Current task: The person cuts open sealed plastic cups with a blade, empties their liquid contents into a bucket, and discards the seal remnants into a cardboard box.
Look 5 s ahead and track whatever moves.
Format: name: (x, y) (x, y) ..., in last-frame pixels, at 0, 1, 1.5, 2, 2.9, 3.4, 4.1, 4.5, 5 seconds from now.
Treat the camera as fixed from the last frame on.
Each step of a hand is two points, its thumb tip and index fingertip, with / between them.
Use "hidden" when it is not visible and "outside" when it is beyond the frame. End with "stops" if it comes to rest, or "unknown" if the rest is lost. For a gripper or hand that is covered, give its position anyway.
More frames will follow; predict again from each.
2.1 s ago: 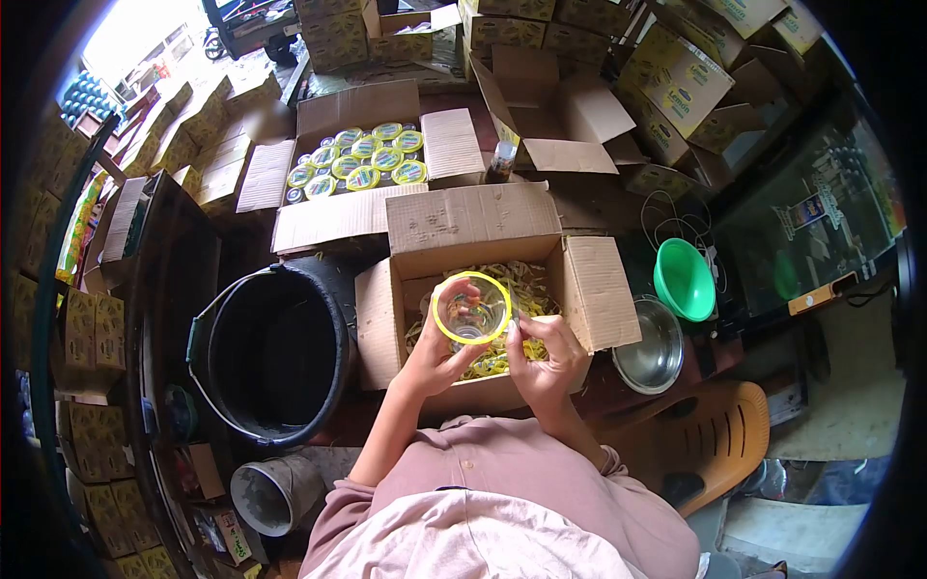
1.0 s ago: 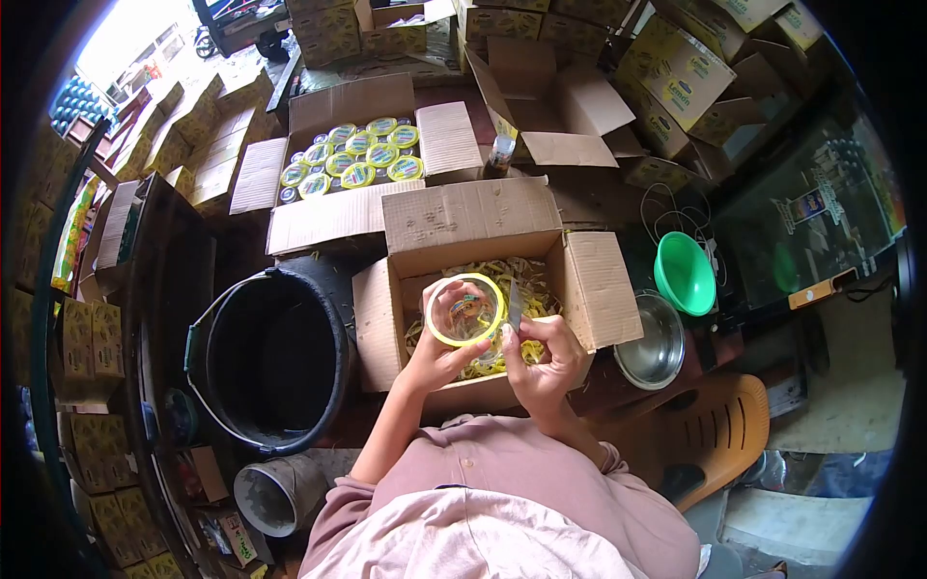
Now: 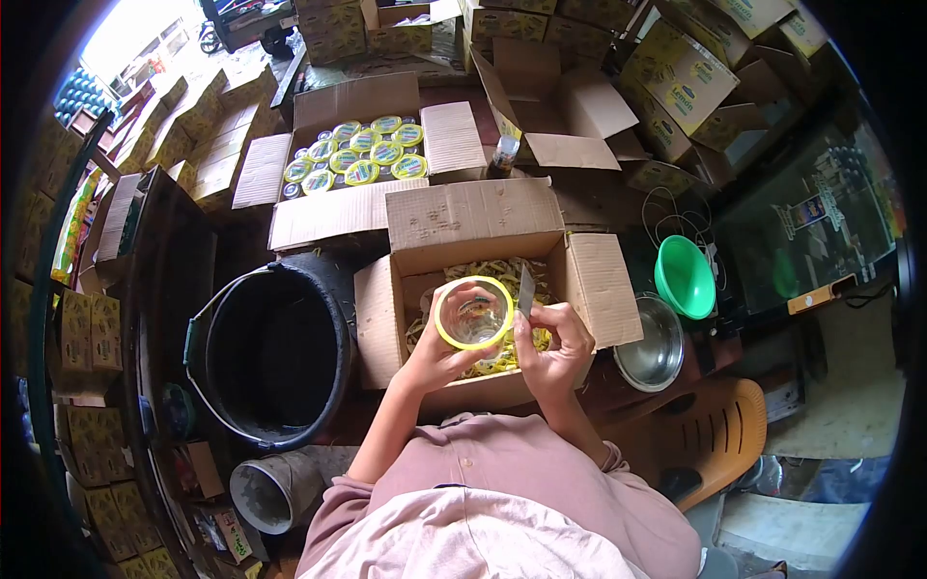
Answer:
clear plastic cup with yellow rim: (475, 317) (480, 320) (483, 327) (490, 335) (484, 343) stops
small metal blade: (526, 294) (530, 305) (526, 314) (531, 317) (523, 317) (528, 307) (521, 324) stops
left hand: (494, 350)/(473, 284) (491, 345)/(474, 285) (501, 358)/(479, 298) (501, 365)/(485, 303) (492, 379)/(497, 320) (509, 382)/(491, 311) (499, 371)/(485, 304) (502, 377)/(494, 310) (498, 378)/(497, 314)
right hand: (518, 320)/(527, 313) (525, 329)/(533, 318) (525, 335)/(530, 324) (529, 337)/(534, 329) (528, 341)/(531, 331) (526, 335)/(533, 325) (523, 344)/(528, 332) (526, 338)/(527, 325) (523, 334)/(526, 320)

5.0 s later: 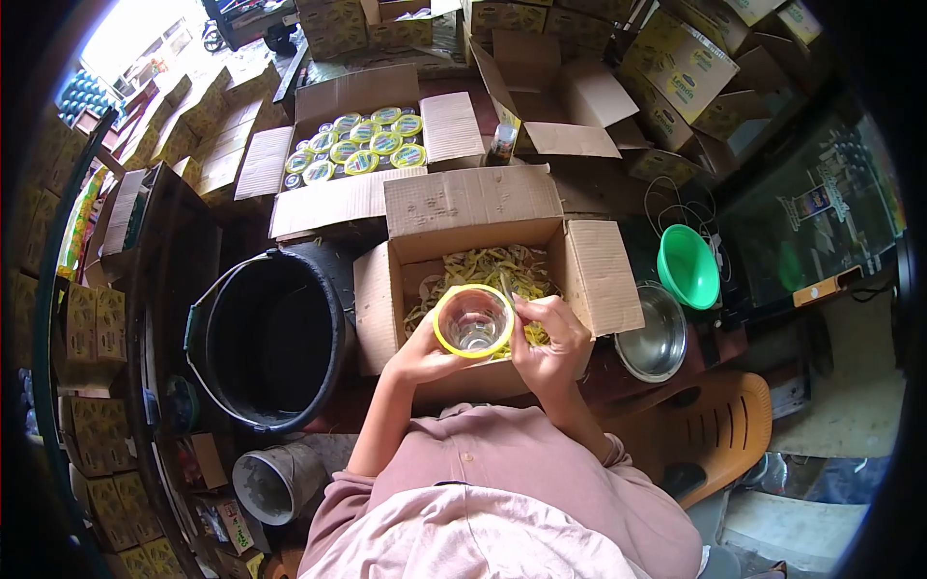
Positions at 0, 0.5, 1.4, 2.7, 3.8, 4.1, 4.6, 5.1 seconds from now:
clear plastic cup with yellow rim: (474, 323) (471, 302) (477, 302) (462, 322) (455, 306) (445, 294) (317, 283) (284, 325)
small metal blade: (508, 295) (528, 282) (526, 270) (534, 269) (590, 306) (596, 315) stops
left hand: (488, 358)/(487, 293) (477, 331)/(461, 270) (489, 328)/(470, 273) (450, 322)/(457, 271) (440, 296)/(445, 268) (416, 274)/(441, 267) (269, 277)/(295, 249) (269, 342)/(272, 313)
right hand: (513, 313)/(515, 297) (520, 307)/(530, 301) (522, 297)/(527, 284) (533, 294)/(536, 281) (589, 316)/(605, 299) (593, 322)/(609, 308) (594, 325)/(610, 306) (587, 300)/(609, 281)

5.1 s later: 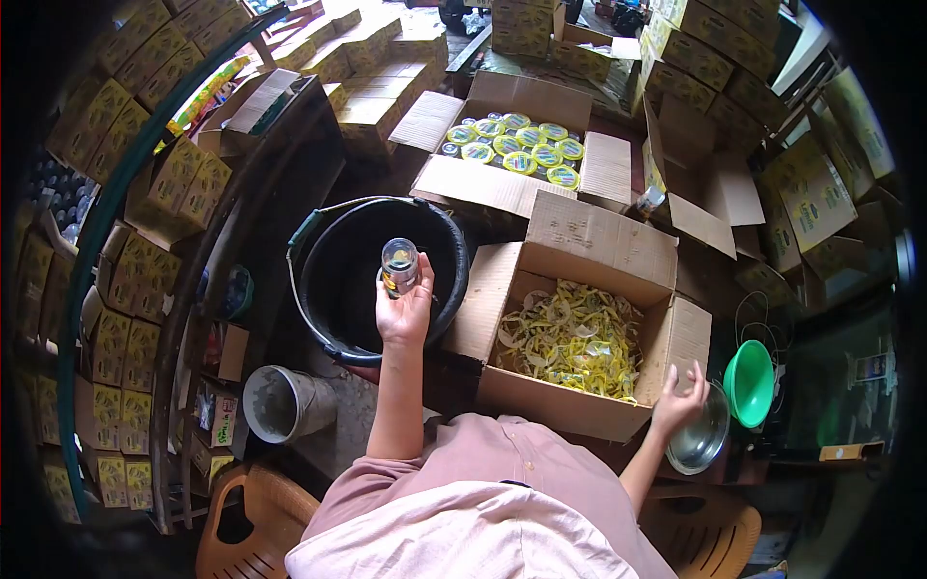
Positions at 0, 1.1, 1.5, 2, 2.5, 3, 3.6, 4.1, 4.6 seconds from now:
clear plastic cup with yellow rim: (400, 269) (569, 217) (668, 183) (647, 208) (647, 209) (650, 200) stops
plastic cup with yellow lemon seal: (563, 178) (563, 178) (563, 178) (563, 178) (563, 178) (563, 178) (576, 154) (529, 329) (380, 308)
left hand: (380, 277)/(399, 253) (374, 313)/(355, 290) (389, 311)/(373, 299) (388, 308)/(376, 302) (389, 308)/(379, 302) (389, 306)/(378, 308) (380, 315)/(372, 315) (532, 366)/(510, 292) (381, 318)/(376, 283)
right hand: (671, 369)/(695, 360) (581, 219)/(606, 194) (670, 178)/(689, 163) (633, 219)/(642, 210) (632, 220)/(644, 208) (605, 151)/(613, 144) (567, 160)/(590, 143) (519, 360)/(545, 281) (662, 396)/(665, 412)

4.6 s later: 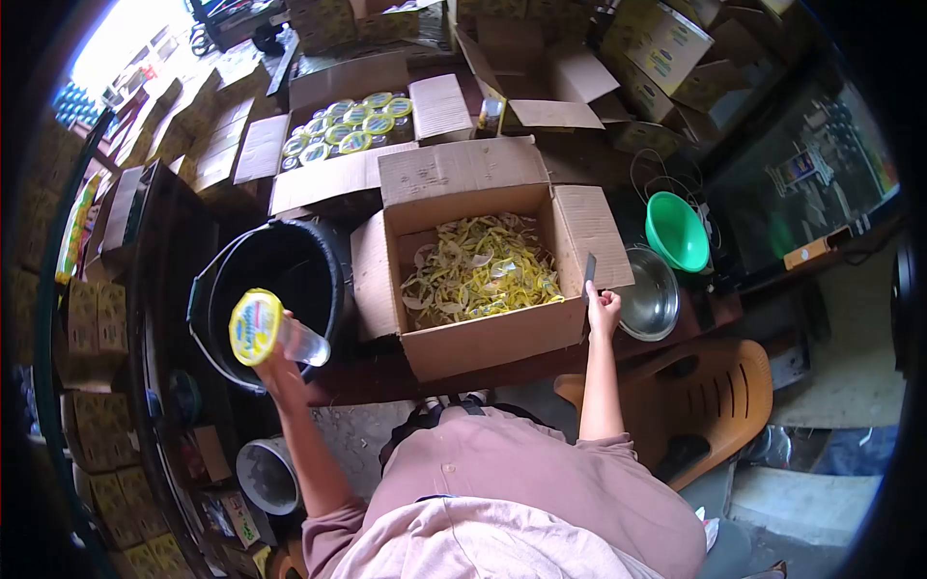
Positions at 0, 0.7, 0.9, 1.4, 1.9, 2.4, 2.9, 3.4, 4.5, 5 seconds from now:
small metal blade: (589, 274) (536, 264) (357, 259) (224, 317) (225, 322) (233, 321) (241, 306) (219, 253) (208, 317) (215, 317)
plastic cup with yellow lemon seal: (272, 331) (254, 320) (240, 322) (251, 317) (253, 321) (257, 320) (251, 319) (241, 325) (247, 314) (247, 315)
left hand: (274, 339)/(259, 312) (281, 315)/(239, 310) (268, 315)/(226, 314) (276, 317)/(239, 306) (281, 326)/(246, 304) (284, 325)/(252, 301) (280, 320)/(237, 307) (267, 323)/(221, 330) (272, 317)/(227, 318) (272, 317)/(227, 318)
right hand: (588, 281)/(600, 294) (539, 250)/(544, 235) (374, 260)/(367, 241) (279, 305)/(250, 306) (281, 308)/(244, 316) (286, 310)/(256, 317) (301, 274)/(273, 289) (279, 244)/(251, 244) (262, 314)/(237, 309) (271, 313)/(246, 310)

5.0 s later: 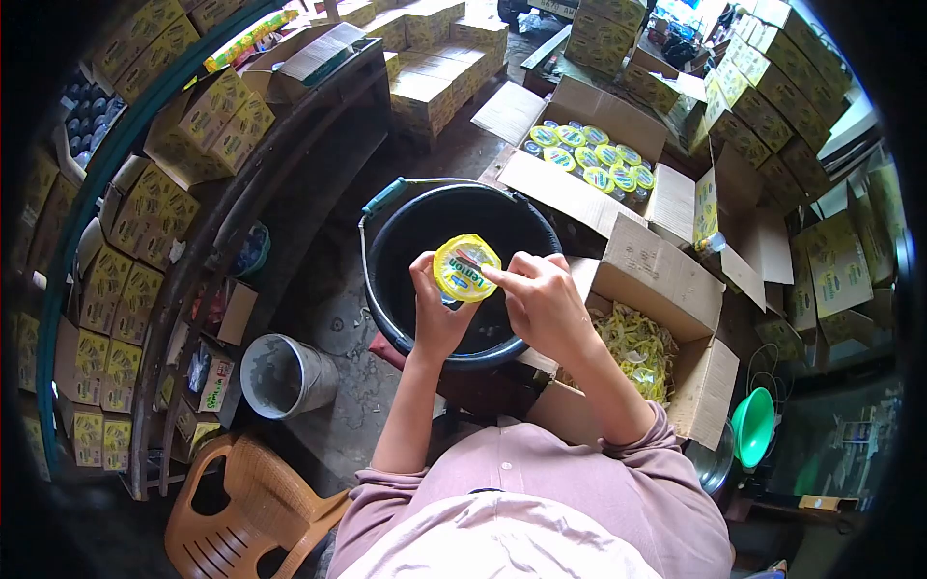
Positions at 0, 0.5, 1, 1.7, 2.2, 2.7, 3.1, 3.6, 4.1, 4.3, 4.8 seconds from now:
small metal blade: (472, 262) (492, 281) (632, 357) (661, 407) (664, 406) (675, 409) (672, 406) (667, 406) (673, 411) stops
plastic cup with yellow lemon seal: (465, 271) (467, 272) (445, 288) (435, 281) (426, 217) (436, 281) (426, 304) (448, 324) (450, 325) (447, 318) (440, 306)
left hand: (485, 291)/(439, 255) (488, 291)/(444, 253) (471, 295)/(465, 252) (457, 295)/(475, 263) (456, 237)/(475, 198) (453, 298)/(456, 258) (447, 327)/(441, 283) (475, 325)/(437, 316) (472, 334)/(439, 319) (471, 322)/(436, 304) (459, 317)/(435, 302)
right hand: (514, 299)/(490, 274) (535, 308)/(514, 291) (643, 376)/(640, 356) (665, 426)/(669, 408) (669, 425)/(673, 408) (678, 426)/(682, 410) stops

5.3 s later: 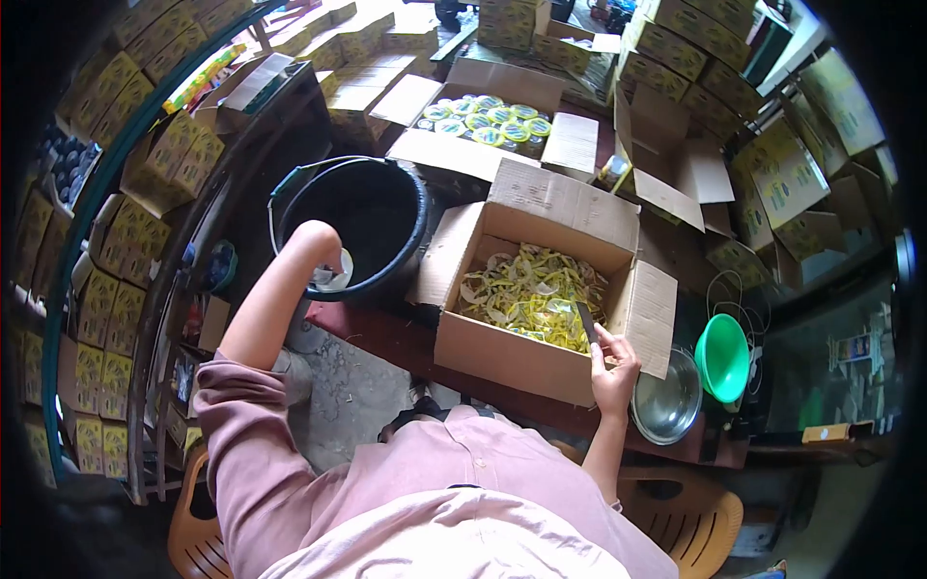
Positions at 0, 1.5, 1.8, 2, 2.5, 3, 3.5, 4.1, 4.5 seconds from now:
small metal blade: (588, 324) (570, 249) (560, 246) (561, 246) (564, 249) (564, 249) (566, 238) (575, 225) (568, 220)
plastic cup with yellow lemon seal: (330, 268) (539, 239) (539, 237) (538, 238) (542, 247) (539, 249) (535, 258) (542, 245) (553, 238)
left hand: (341, 281)/(321, 265) (535, 265)/(541, 214) (536, 264)/(537, 208) (537, 265)/(537, 212) (540, 274)/(542, 233) (540, 282)/(548, 240) (528, 286)/(551, 258) (530, 250)/(551, 233) (558, 262)/(546, 217)
right hand: (598, 347)/(597, 325) (602, 275)/(595, 258) (592, 268)/(587, 252) (586, 270)/(583, 252) (585, 265)/(582, 236) (585, 266)/(584, 228) (578, 254)/(578, 215) (584, 245)/(584, 226) (587, 245)/(585, 215)

